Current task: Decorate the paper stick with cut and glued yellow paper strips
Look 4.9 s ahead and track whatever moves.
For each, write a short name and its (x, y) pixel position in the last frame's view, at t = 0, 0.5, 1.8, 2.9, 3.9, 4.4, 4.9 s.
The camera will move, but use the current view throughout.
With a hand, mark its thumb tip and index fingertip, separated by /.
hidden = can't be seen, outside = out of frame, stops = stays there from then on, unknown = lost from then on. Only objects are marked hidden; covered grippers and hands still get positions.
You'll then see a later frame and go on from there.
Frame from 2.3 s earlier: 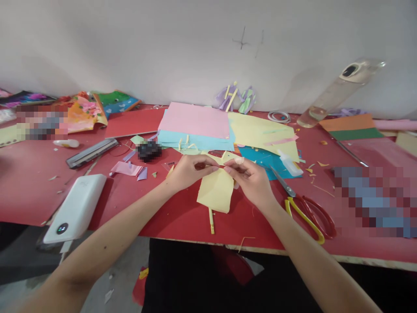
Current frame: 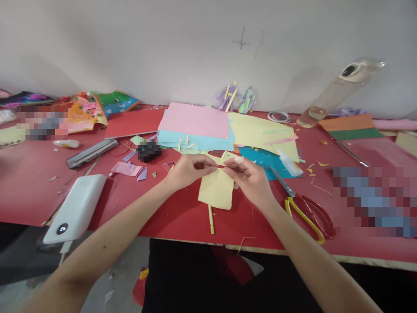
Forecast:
wide yellow paper strip: (216, 188) (215, 187) (217, 185) (218, 183) (224, 187) (226, 193) (224, 193)
left hand: (217, 168)/(218, 169) (217, 168)/(218, 169) (217, 168)/(217, 168) (217, 168)/(217, 168) (215, 175)/(216, 176) (214, 182)/(217, 184) (212, 183)/(216, 184)
right hand: (226, 169)/(225, 165) (225, 169)/(225, 166) (225, 169)/(225, 165) (226, 169)/(226, 164) (228, 169)/(229, 175) (225, 174)/(224, 177) (226, 169)/(224, 174)

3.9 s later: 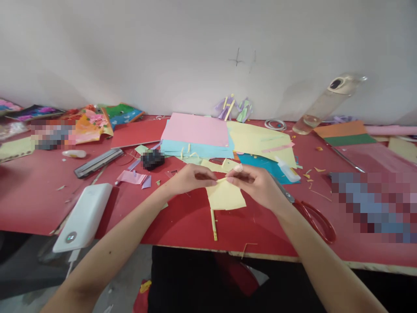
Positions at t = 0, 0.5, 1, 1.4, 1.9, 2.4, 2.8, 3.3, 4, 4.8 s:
wide yellow paper strip: (225, 194) (227, 199) (226, 200) (217, 158) (212, 152) (222, 166) (224, 170) (223, 170) (221, 170) (220, 170)
white glue bottle with yellow label: hidden hidden hidden (226, 186) (245, 177) (244, 153) (246, 155) (245, 158) (240, 162) (235, 167)
left hand: (217, 183)/(218, 184) (215, 189)/(219, 191) (214, 190)/(218, 191) (204, 160)/(205, 161) (201, 156)/(201, 158) (213, 167)/(212, 169) stops
right hand: (229, 177)/(230, 182) (226, 182)/(225, 185) (227, 177)/(225, 182) (223, 189)/(223, 184) (234, 179)/(238, 168) (235, 150)/(239, 152) (238, 151)/(241, 152) (236, 154)/(240, 155) (231, 160)/(236, 156) (225, 166)/(232, 161)

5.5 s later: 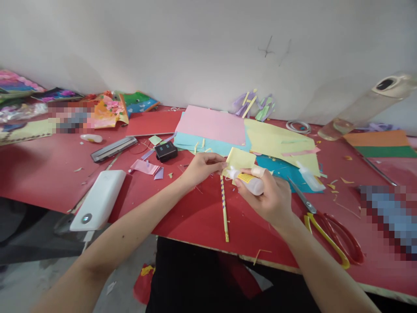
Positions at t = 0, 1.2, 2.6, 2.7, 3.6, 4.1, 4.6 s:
wide yellow paper strip: (239, 162) (238, 166) (241, 194) (241, 194) (242, 191) (241, 190) (238, 191)
white glue bottle with yellow label: (248, 182) (284, 156) (261, 158) stops
left hand: (229, 164)/(228, 166) (229, 165)/(227, 167) (232, 184)/(232, 186) (232, 184)/(232, 185) (232, 182)/(233, 182) (231, 182)/(229, 183) (233, 181)/(225, 187)
right hand: (235, 181)/(243, 172) (274, 157)/(277, 147) (239, 173)/(238, 171) (239, 173)/(238, 171) (241, 172)/(241, 170) (241, 172)/(242, 170) (238, 173)/(236, 171)

